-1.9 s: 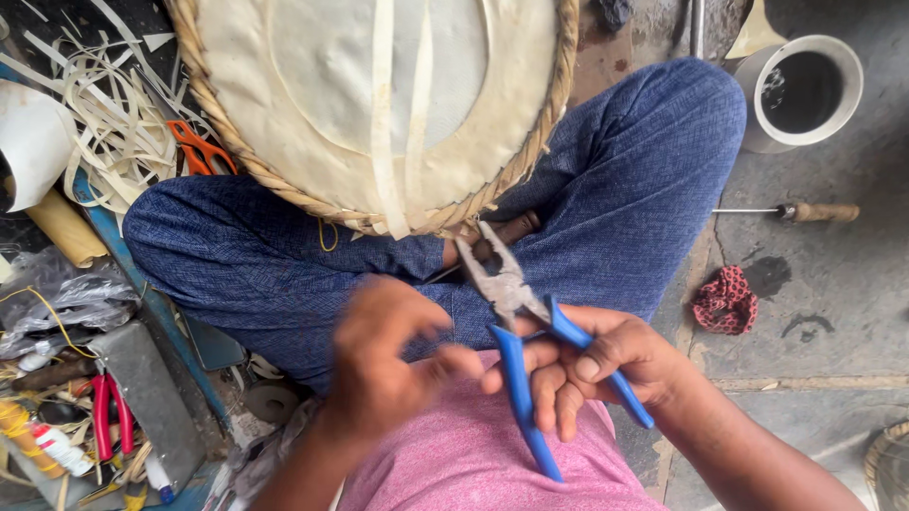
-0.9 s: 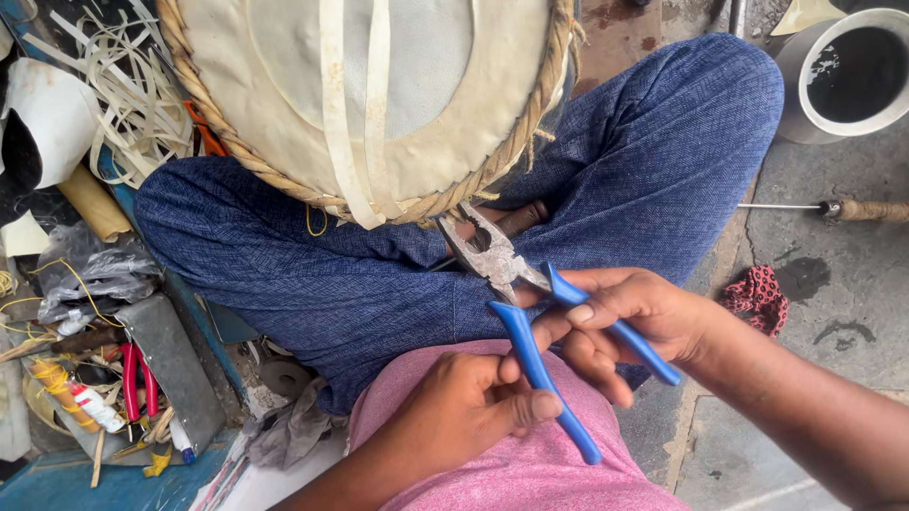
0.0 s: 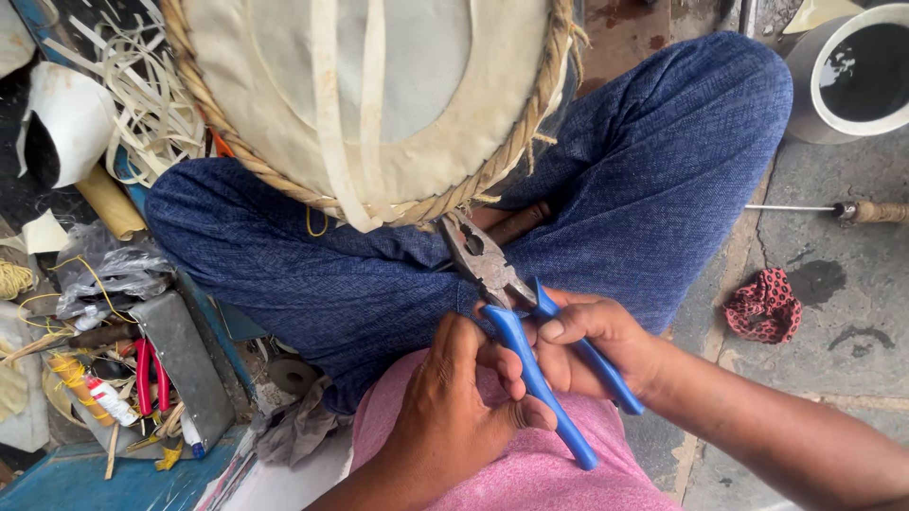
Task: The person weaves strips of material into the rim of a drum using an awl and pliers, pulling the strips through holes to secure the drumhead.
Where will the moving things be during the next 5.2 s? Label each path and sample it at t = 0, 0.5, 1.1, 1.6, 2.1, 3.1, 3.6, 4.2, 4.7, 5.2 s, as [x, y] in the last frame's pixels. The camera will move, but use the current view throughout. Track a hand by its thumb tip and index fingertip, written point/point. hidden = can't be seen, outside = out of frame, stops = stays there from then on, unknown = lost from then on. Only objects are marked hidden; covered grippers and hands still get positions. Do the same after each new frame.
metal drum with cream hide head and braided rim: [369, 88] [369, 88] [356, 73] [339, 47] [361, 51] outside outside outside outside [381, 23]
blue-handled pliers: [514, 305] [502, 308] [509, 259] [636, 244] [733, 301] [469, 428] stops
awl with dark wooden handle: [516, 224] [516, 224] [516, 224] [516, 224] [516, 224] [583, 171] [546, 161] [539, 168] [542, 168] [623, 115]
left hand: [555, 416]/[493, 329] [534, 408]/[453, 336] [442, 222]/[383, 192] [442, 223]/[391, 180] [409, 228]/[377, 187] [443, 27]/outside [482, 59]/outside [491, 46]/outside [480, 59]/outside [482, 61]/outside
right hand: [552, 329]/[482, 311] [563, 338]/[470, 283] [561, 301]/[526, 239] [695, 305]/[687, 241] [753, 268]/[758, 244] [562, 234]/[594, 153] [523, 216]/[552, 131] [509, 208]/[544, 127] [514, 223]/[547, 135] [605, 186]/[605, 74]

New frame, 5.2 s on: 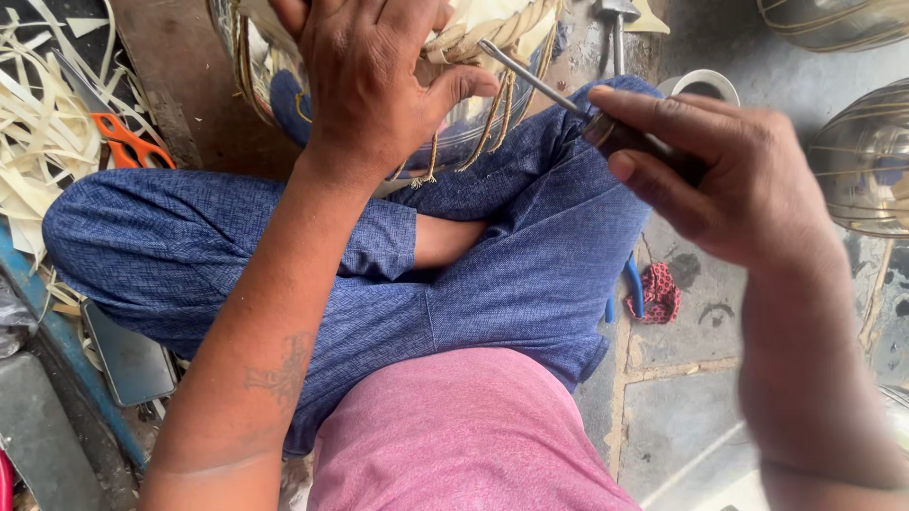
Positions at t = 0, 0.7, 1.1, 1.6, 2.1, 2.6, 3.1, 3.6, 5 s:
metal drum with cream hide head and braided rim: [398, 64] [393, 65] [385, 53] outside outside outside outside [424, 14] [420, 45]
awl with dark wooden handle: [604, 131] [553, 124] [518, 134] [495, 135] [478, 121] [479, 157] [479, 176] [479, 195] hidden
long cream hide strip: outside outside outside outside outside outside outside [387, 29] [515, 133]
left hand: [499, 91]/[443, 5] [476, 76]/[414, 10] [468, 103]/[386, 0] [474, 70]/[366, 3] [468, 67]/[365, 15] [425, 90]/[343, 49] [477, 142]/[440, 121] [403, 141]/[398, 136] [528, 261]/[521, 252]
right hand: [613, 171]/[602, 95] [555, 149]/[554, 88] [519, 152]/[524, 95] [507, 145]/[496, 109] [483, 145]/[484, 93] [488, 183]/[471, 113] [474, 184]/[473, 144] [471, 230]/[471, 170] [523, 210]/[520, 203]

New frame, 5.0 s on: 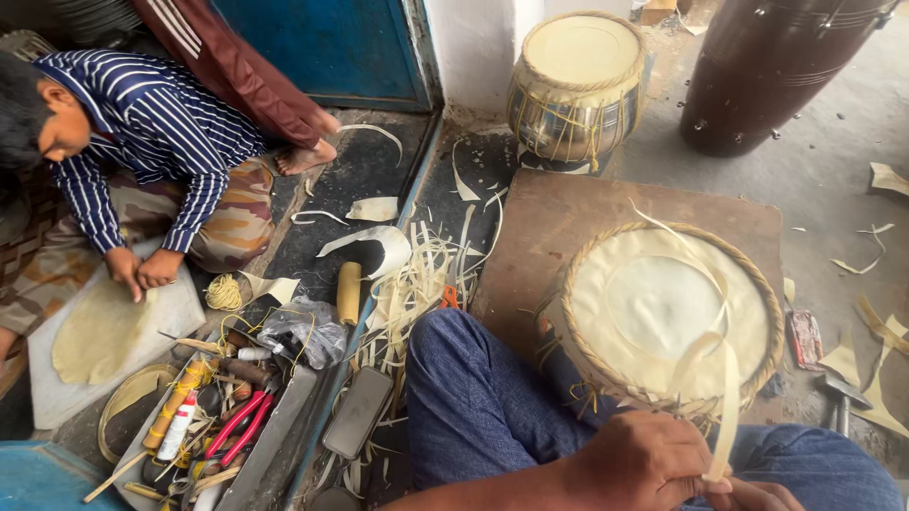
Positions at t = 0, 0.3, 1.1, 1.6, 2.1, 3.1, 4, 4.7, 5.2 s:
metal drum with cream hide head and braided rim: [660, 324] [660, 324] [669, 302] [678, 296] [677, 294] [671, 289] [692, 279] [663, 322] [664, 299]
awl with dark wooden handle: hidden hidden [670, 459] [670, 459] [650, 443] [631, 437] hidden hidden outside
long cream hide strip: [727, 397] [746, 425] [690, 318] [690, 305] [693, 305] [672, 305] [724, 405] [676, 455] [678, 498]
left hand: [715, 488]/[711, 478] [708, 482]/[708, 468] [667, 402]/[666, 390] [683, 369]/[680, 364] [688, 368]/[685, 361] [696, 374]/[685, 367] [665, 302]/[658, 290] [667, 416]/[683, 397] [673, 408]/[675, 404]
right hand: [705, 472]/[703, 465] [727, 497]/[710, 496] unknown

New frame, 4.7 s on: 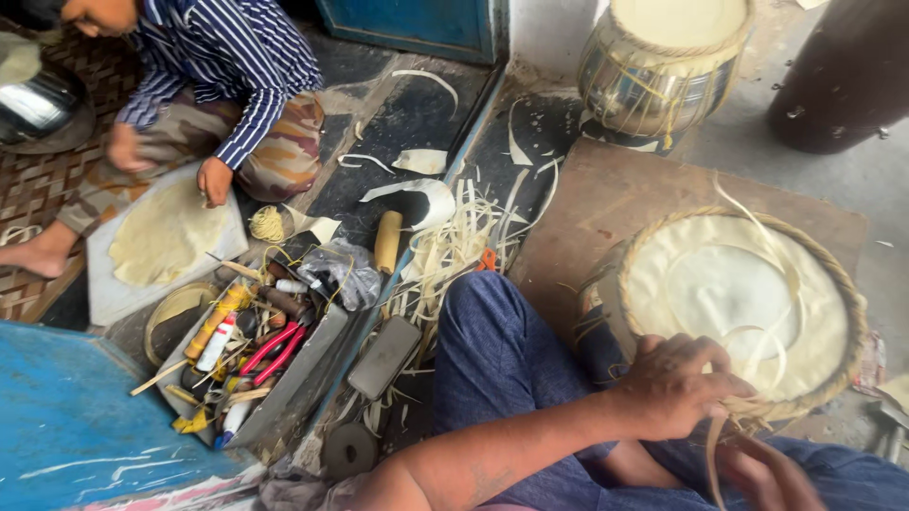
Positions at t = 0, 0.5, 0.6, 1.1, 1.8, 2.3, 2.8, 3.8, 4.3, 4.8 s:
metal drum with cream hide head and braided rim: [724, 319] [752, 295] [767, 297] [778, 284] [779, 305] [786, 289] [836, 285] [814, 260] [834, 266] [837, 264]
awl with dark wooden handle: hidden outside outside outside outside outside outside [839, 420] [812, 397] [803, 410]
long cream hide strip: [713, 454] [710, 496] [735, 504] [731, 438] [889, 479] stops
left hand: [717, 413]/[738, 397] [728, 406]/[732, 402] [739, 406]/[737, 396] [740, 403]/[765, 386] [727, 401]/[724, 377] [747, 381]/[726, 375] [845, 334]/[829, 314] [881, 356]/[837, 284] [891, 340]/[832, 276] [881, 338]/[826, 277]
right hand: [696, 457]/[691, 437] outside outside [739, 470]/[739, 467] outside outside outside [841, 445]/[833, 403] [814, 418]/[808, 384] [831, 430]/[786, 387]

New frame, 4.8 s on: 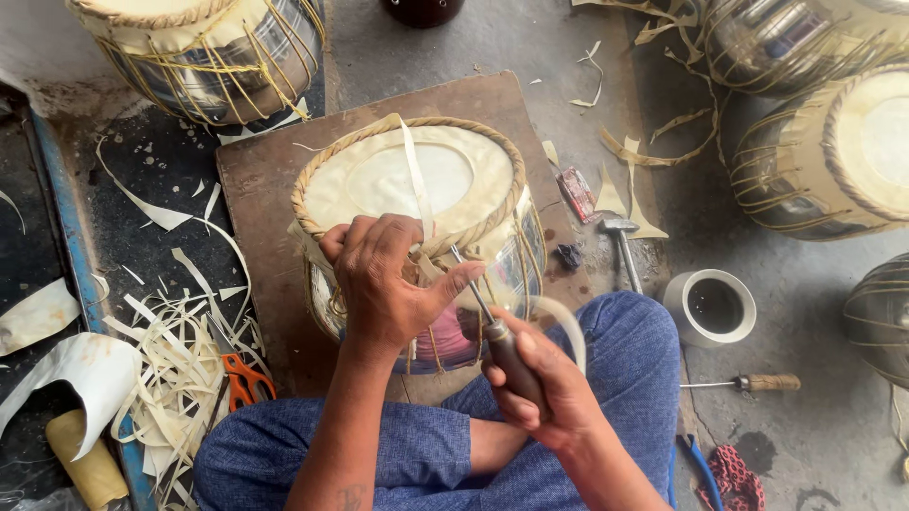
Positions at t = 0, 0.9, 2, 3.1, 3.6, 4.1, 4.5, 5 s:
metal drum with cream hide head and braided rim: [419, 230] [426, 270] [435, 302] [433, 307] [422, 311] [419, 313] [414, 310] [426, 263]
awl with dark wooden handle: [503, 343] [488, 361] [514, 435] [514, 435] [514, 435] [514, 435] [514, 435] [512, 382]
long cream hide strip: [413, 168] [413, 168] outside [490, 398] [430, 333] [436, 330] [433, 369] [455, 163]
left hand: [485, 270]/[422, 245] [479, 315]/[448, 298] [471, 379]/[469, 371] [526, 450]/[529, 436] [464, 394]/[457, 384] [476, 393]/[467, 388] [485, 396]/[474, 384] [483, 268]/[471, 258]
right hand: [527, 343]/[495, 315] [479, 378]/[491, 329] outside [540, 442]/[545, 436] [544, 427]/[543, 418] [514, 402]/[512, 386] [500, 383]/[509, 378] [512, 375]/[480, 342]

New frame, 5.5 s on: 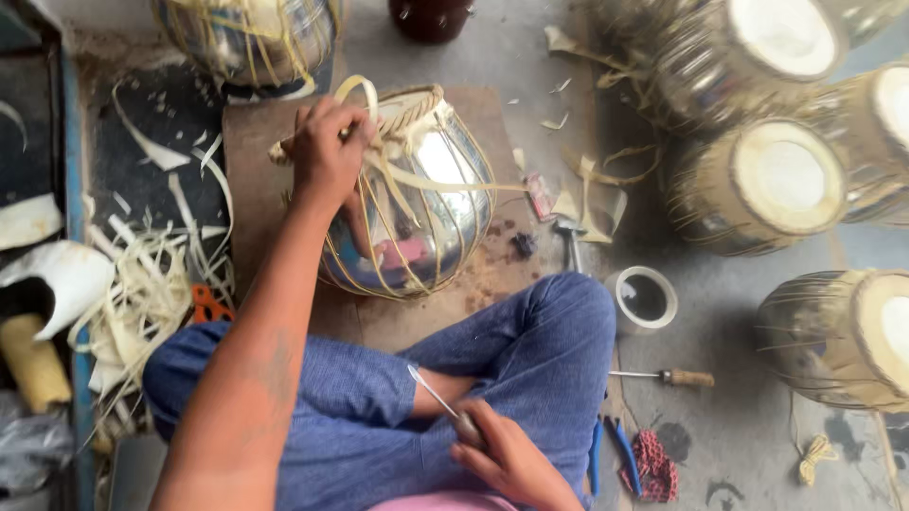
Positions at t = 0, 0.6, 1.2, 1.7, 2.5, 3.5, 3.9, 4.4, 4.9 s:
metal drum with cream hide head and braided rim: [398, 192] [421, 193] [429, 214] [426, 211] [425, 214] [410, 213] [409, 214] [406, 215] [395, 223]
awl with dark wooden handle: [463, 423] [615, 420] [602, 435] [602, 435] [602, 435] [601, 425] [694, 302] [702, 278] hidden
long cream hide strip: [362, 92] [422, 206] [436, 235] [429, 406] [501, 436] [511, 395] stops
left hand: [367, 125]/[364, 120] [426, 262]/[416, 249] [445, 301]/[448, 278] [450, 294]/[436, 256] [448, 303]/[454, 259] [443, 311]/[421, 312] [423, 316]/[405, 309] [418, 322]/[401, 318] [406, 302]/[400, 292]
right hand: [455, 452]/[456, 415] [597, 428]/[616, 415] [444, 323]/[456, 315] [459, 362]/[467, 343] [458, 336]/[478, 340] [587, 447]/[604, 448] [682, 322]/[706, 312] [693, 294]/[716, 278] unknown

